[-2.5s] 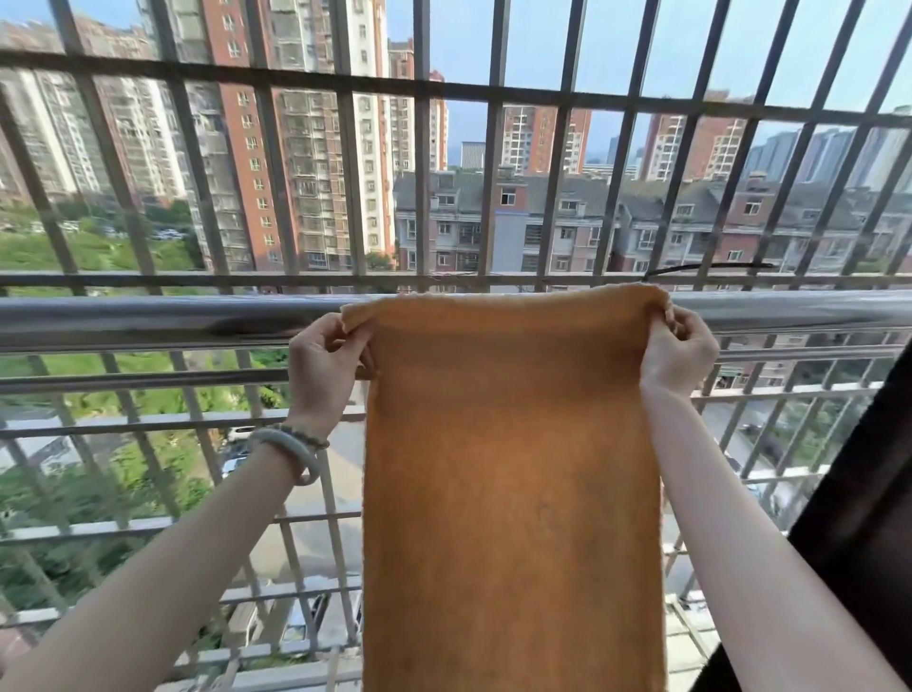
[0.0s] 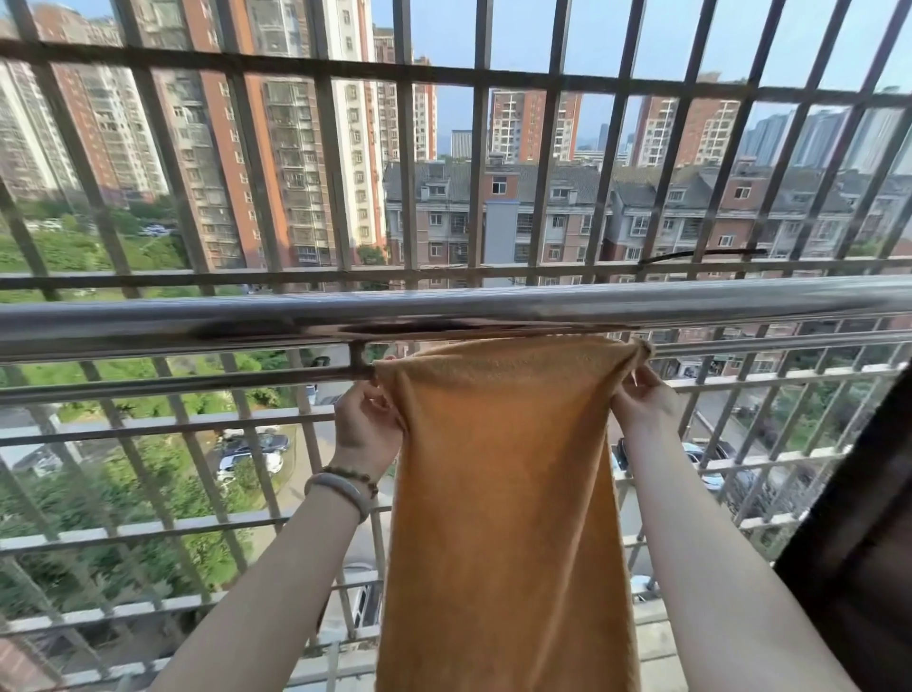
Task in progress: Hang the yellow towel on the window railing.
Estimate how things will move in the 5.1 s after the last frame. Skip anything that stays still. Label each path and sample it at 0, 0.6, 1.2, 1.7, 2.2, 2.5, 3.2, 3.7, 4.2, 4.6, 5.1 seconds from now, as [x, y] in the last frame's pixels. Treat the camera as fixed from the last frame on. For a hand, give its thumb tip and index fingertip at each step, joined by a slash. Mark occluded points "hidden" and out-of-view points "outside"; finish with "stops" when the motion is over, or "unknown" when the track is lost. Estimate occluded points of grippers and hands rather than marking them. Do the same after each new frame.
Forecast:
yellow towel: [506, 528] [501, 530] [506, 529] [508, 500] [513, 458] [514, 489] [510, 450] [513, 449] [508, 458] [506, 450] [518, 469]
left hand: [387, 393]/[383, 399] [392, 398]/[397, 400] [390, 486]/[395, 485] [391, 429]/[414, 438] [407, 471]/[399, 464] [387, 415]/[384, 398] [397, 367]/[372, 349] [394, 407]/[385, 401] [384, 379]/[371, 376] [389, 390]/[373, 387] [384, 444]/[326, 361]
right hand: [629, 375]/[624, 356] [624, 376]/[628, 367] [647, 462]/[640, 464] [647, 434]/[632, 435] [663, 456]/[649, 453] [703, 406]/[690, 399] [662, 340]/[668, 340] [653, 383]/[651, 377] [663, 357]/[663, 355] [651, 383]/[668, 359] [550, 410]/[594, 334]

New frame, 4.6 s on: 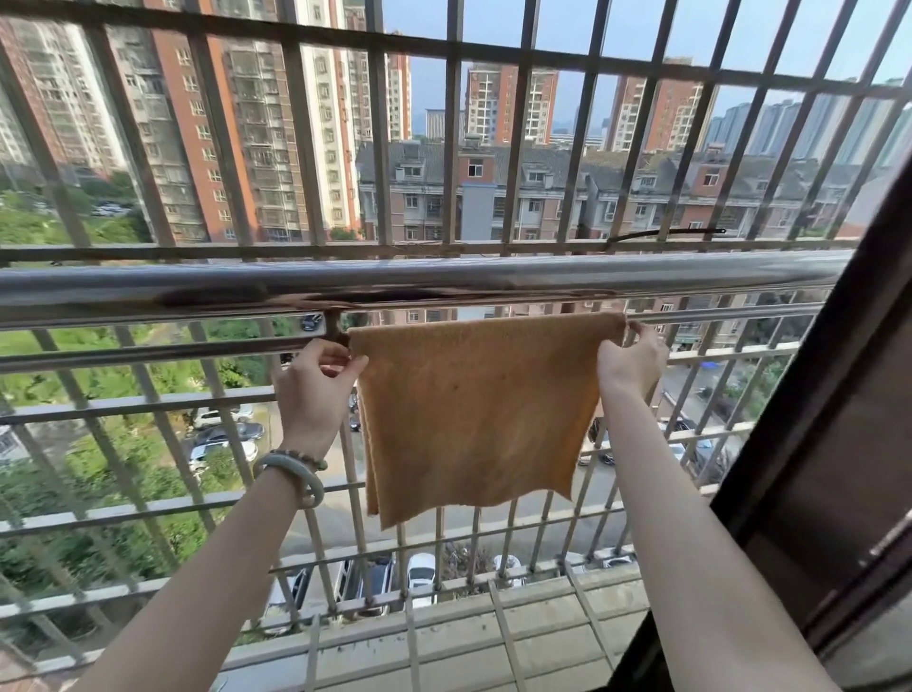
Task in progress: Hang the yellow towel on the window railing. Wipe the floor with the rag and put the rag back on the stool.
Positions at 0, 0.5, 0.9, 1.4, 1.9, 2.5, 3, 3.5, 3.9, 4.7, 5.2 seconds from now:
left hand: [365, 358]/[349, 355] [360, 403]/[301, 325] [342, 469]/[236, 374] outside unknown
right hand: [613, 350]/[629, 328] [518, 370]/[558, 298] [488, 427]/[515, 331] [306, 621]/[319, 453] unknown

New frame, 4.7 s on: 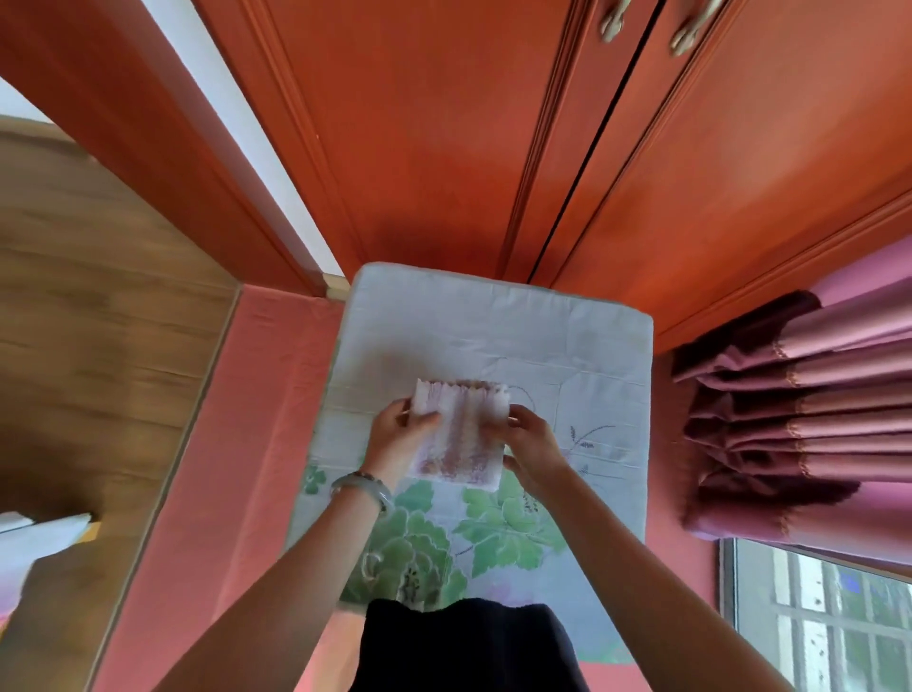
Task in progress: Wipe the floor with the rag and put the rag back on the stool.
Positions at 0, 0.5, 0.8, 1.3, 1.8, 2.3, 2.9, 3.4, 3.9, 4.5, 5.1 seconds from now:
pink and white striped rag: [459, 432] [215, 438] outside hidden outside outside outside outside outside outside [63, 368]
left hand: [438, 418]/[432, 417] [139, 461]/[157, 404] outside unknown
right hand: [488, 440]/[482, 420] [250, 407]/[234, 379] outside unknown

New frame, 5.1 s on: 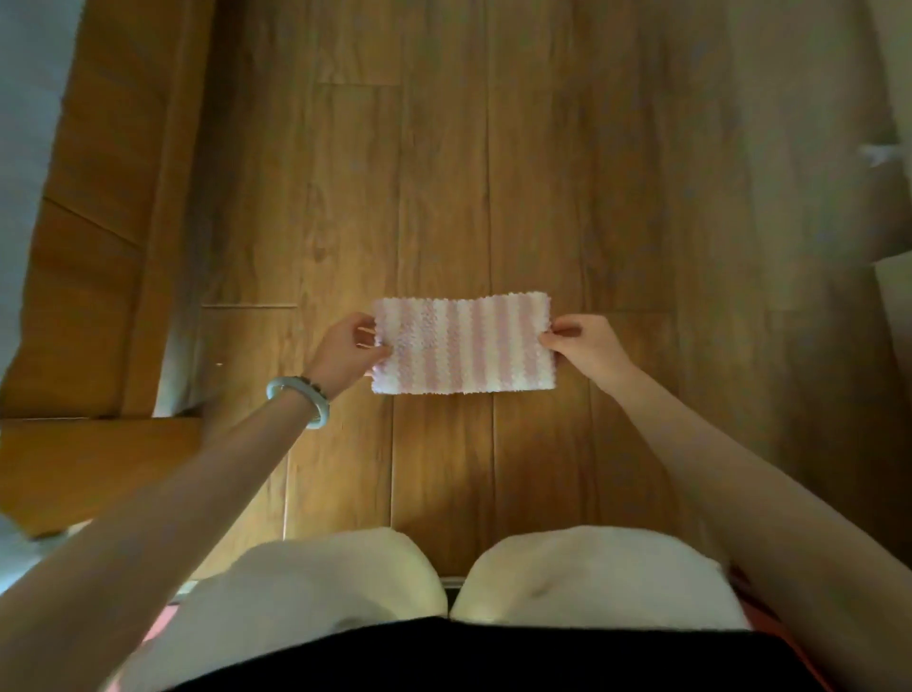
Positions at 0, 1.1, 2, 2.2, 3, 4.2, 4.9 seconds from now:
pink and white striped rag: [463, 344] [477, 385] [526, 344] [477, 358] [477, 296] [583, 243] [504, 196]
left hand: [385, 353]/[382, 333] [446, 394]/[440, 355] [415, 358]/[389, 314] [416, 358]/[388, 315] [424, 307]/[399, 274] [444, 238]/[414, 180] [446, 231]/[412, 175]
right hand: [542, 339]/[541, 333] [463, 399]/[448, 369] [499, 328]/[516, 299] [447, 359]/[445, 326] [452, 299]/[446, 274] [564, 219]/[591, 198] [476, 193]/[479, 165]

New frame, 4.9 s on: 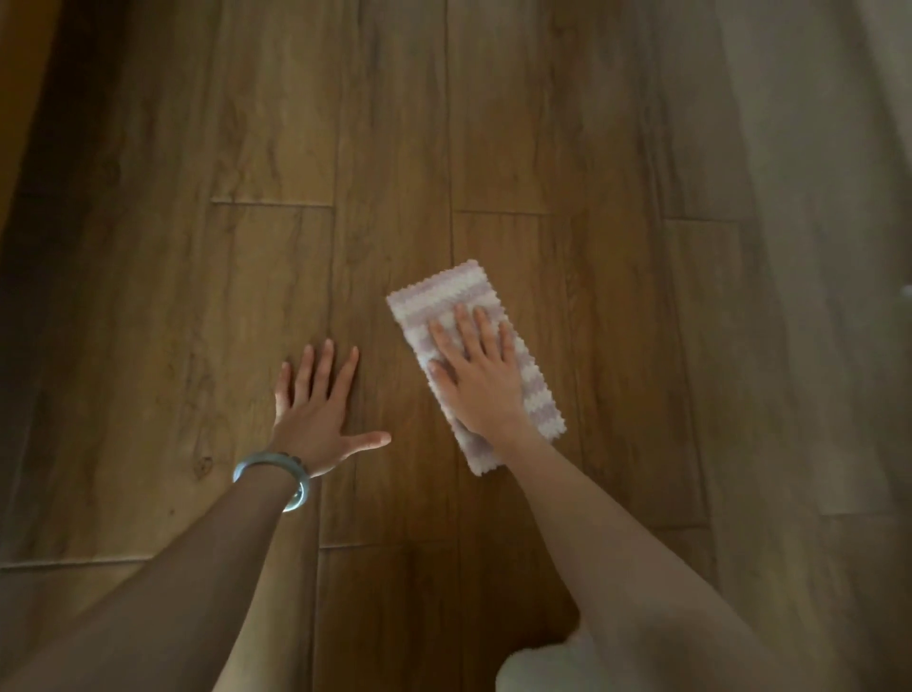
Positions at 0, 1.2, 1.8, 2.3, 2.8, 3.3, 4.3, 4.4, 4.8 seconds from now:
pink and white striped rag: [476, 365] [640, 291] [520, 239] [639, 197] [497, 179] [520, 143] [454, 82] [455, 83] [448, 94]
left hand: [394, 435]/[346, 342] [405, 362]/[364, 333] [418, 232]/[386, 182] [436, 191]/[412, 151] [442, 216]/[414, 151] [434, 200]/[413, 145] [390, 29]/outside [390, 10]/outside outside
right hand: [437, 363]/[441, 320] [607, 276]/[622, 242] [485, 216]/[497, 187] [611, 174]/[634, 149] [462, 172]/[458, 139] [487, 118]/[505, 90] [419, 63]/[436, 37] [417, 60]/[435, 44] [412, 66]/[428, 67]

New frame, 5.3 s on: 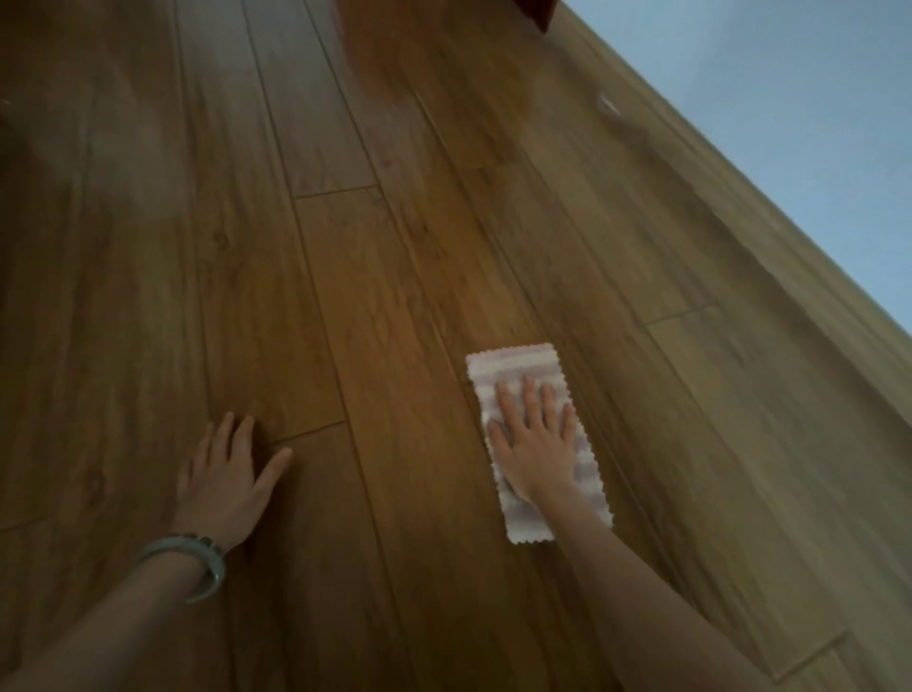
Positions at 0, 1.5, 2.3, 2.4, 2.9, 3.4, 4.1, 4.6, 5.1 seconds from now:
pink and white striped rag: [537, 441] [329, 370] [497, 283] [496, 283] [517, 277] [294, 271] [377, 187] [283, 193] [377, 133]
left hand: [285, 447]/[248, 415] [340, 435]/[268, 380] [311, 382]/[240, 334] [305, 360]/[235, 311] [245, 269]/[208, 209] [253, 222]/[235, 191] [233, 185]/[208, 162] [233, 188]/[206, 162] [230, 178]/[205, 163]
right hand: [493, 418]/[509, 376] [281, 373]/[273, 337] [462, 276]/[462, 246] [462, 276]/[462, 248] [487, 261]/[506, 243] [244, 268]/[247, 234] [346, 169]/[365, 151] [244, 188]/[251, 168] [348, 127]/[355, 109]

